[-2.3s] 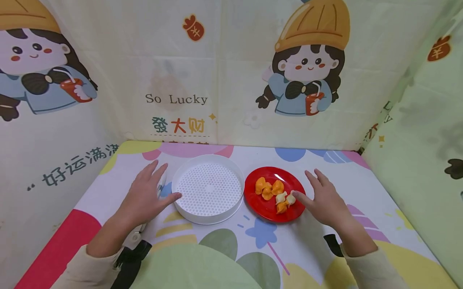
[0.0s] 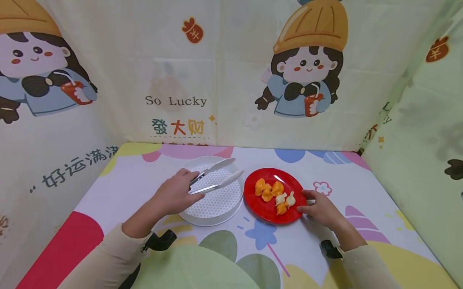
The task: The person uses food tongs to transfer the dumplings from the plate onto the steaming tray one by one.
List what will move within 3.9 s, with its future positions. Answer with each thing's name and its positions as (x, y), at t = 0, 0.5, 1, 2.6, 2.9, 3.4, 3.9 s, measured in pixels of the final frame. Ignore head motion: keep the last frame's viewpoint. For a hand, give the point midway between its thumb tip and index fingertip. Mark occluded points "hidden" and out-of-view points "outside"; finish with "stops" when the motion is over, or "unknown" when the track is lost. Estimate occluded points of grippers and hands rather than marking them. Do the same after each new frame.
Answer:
white-tipped metal food tongs: (205, 181) (232, 191) (237, 191) (233, 191) (234, 191) (234, 195) (230, 193)
left hand: (198, 186) (226, 198) (232, 199) (227, 195) (226, 195) (228, 198) (222, 198)

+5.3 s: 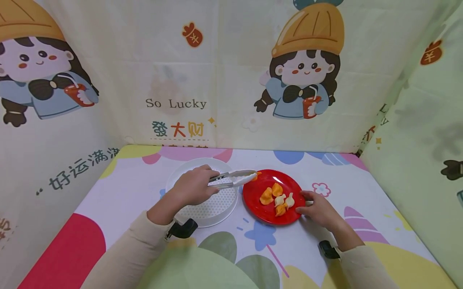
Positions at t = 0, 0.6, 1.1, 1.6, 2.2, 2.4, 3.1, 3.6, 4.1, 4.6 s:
white-tipped metal food tongs: (224, 181) (186, 176) (177, 175) (175, 175) (194, 178) (204, 182) (233, 198) (239, 199) (239, 196) (223, 184)
orange dumpling: (256, 175) (216, 168) (203, 168) (201, 166) stops
orange dumpling: (267, 196) (267, 196) (267, 196) (267, 196) (267, 196) (267, 196) (267, 196) (267, 196) (267, 193) (253, 177)
left hand: (217, 185) (178, 180) (169, 181) (168, 179) (186, 182) (197, 188) (228, 204) (234, 208) (234, 203) (216, 190)

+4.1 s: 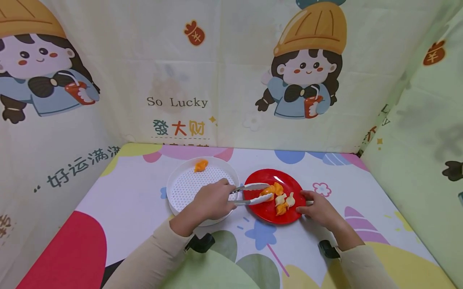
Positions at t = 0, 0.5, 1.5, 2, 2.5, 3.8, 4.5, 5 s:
white-tipped metal food tongs: (240, 195) (224, 183) (185, 175) (183, 176) (182, 176) (191, 179) (218, 195) (237, 212)
orange dumpling: (268, 193) (254, 176) (214, 166) stops
left hand: (234, 202) (217, 189) (177, 180) (175, 181) (176, 180) (184, 184) (212, 203) (231, 219)

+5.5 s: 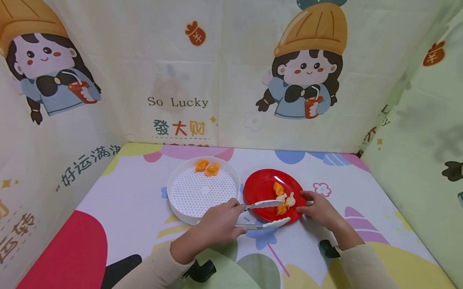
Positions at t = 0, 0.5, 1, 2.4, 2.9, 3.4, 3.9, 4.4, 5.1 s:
white-tipped metal food tongs: (250, 217) (250, 215) (249, 214) (203, 179) (194, 183) stops
orange dumpling: (282, 209) (282, 209) (284, 209) (236, 166) (225, 172) (222, 173) stops
left hand: (245, 224) (247, 224) (244, 222) (196, 185) (188, 188) (188, 191) stops

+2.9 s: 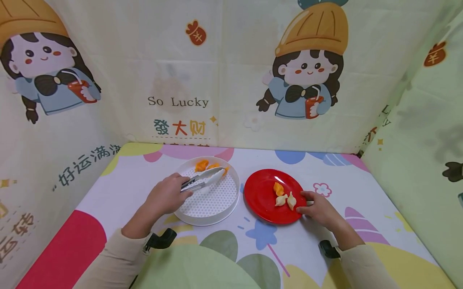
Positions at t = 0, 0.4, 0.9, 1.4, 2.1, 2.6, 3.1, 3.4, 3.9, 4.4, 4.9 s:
white-tipped metal food tongs: (195, 183) (193, 184) (193, 185) (194, 185) (195, 186) (200, 185) (223, 193) (238, 200) (248, 210) stops
left hand: (188, 189) (188, 191) (187, 191) (188, 192) (188, 193) (195, 190) (218, 199) (231, 209) (243, 219) stops

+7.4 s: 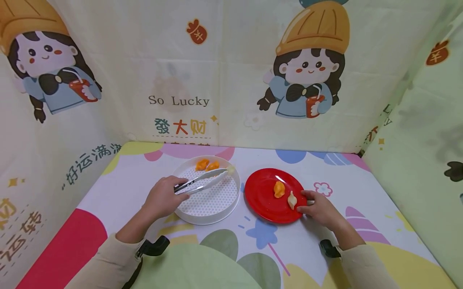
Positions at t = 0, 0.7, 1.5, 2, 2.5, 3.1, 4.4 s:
white-tipped metal food tongs: (193, 185) (194, 187) (196, 189) (197, 188) (222, 192) (249, 198) (249, 193)
left hand: (186, 190) (186, 194) (189, 195) (189, 194) (216, 197) (244, 205) (244, 201)

